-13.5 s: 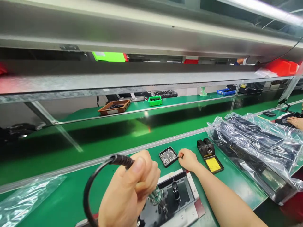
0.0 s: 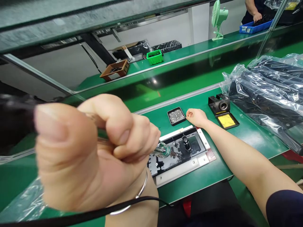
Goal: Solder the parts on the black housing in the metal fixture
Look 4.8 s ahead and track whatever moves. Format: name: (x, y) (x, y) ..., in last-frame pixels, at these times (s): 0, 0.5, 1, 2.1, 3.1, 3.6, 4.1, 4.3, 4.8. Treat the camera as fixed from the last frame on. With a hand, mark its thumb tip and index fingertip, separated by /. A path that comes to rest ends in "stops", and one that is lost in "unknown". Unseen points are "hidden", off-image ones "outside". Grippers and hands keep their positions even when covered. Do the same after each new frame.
corded soldering iron with clear handle: (128, 139) hidden (116, 142) hidden hidden hidden hidden hidden hidden

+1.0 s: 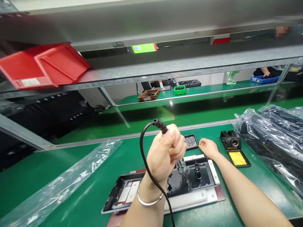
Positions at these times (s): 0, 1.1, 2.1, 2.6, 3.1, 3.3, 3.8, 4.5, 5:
corded soldering iron with clear handle: (176, 151) (176, 151) (175, 154) (172, 156) (170, 153) (170, 153) (169, 153) stops
left hand: (174, 127)/(173, 148) (170, 129)/(177, 150) (162, 126)/(178, 150) (156, 125)/(175, 149) (160, 122)/(172, 150) (162, 121)/(172, 149) (156, 118)/(173, 147) (160, 119)/(169, 151) (155, 118)/(172, 149)

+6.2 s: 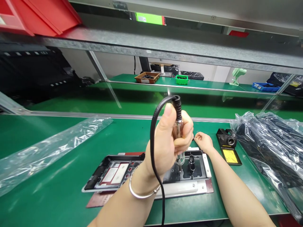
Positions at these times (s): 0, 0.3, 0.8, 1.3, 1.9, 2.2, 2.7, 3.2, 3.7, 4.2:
corded soldering iron with clear handle: (179, 139) (187, 146) (183, 139) (181, 136) (182, 137) (181, 137) (188, 141) (185, 139) (185, 138) (190, 141)
left hand: (180, 100)/(184, 138) (188, 114)/(197, 147) (187, 101)/(187, 141) (183, 98)/(183, 138) (181, 98)/(181, 138) (179, 96)/(180, 138) (182, 106)/(192, 143) (181, 105)/(186, 139) (179, 102)/(185, 136) (183, 103)/(189, 136)

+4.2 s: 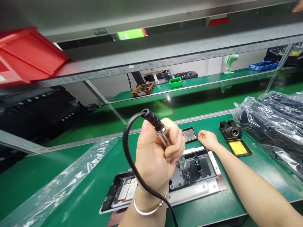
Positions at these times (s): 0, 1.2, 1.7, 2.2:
corded soldering iron with clear handle: (172, 149) (171, 145) (176, 145) (179, 144)
left hand: (154, 113)/(174, 143) (133, 115)/(176, 143) (150, 111)/(175, 143) (157, 111)/(176, 143)

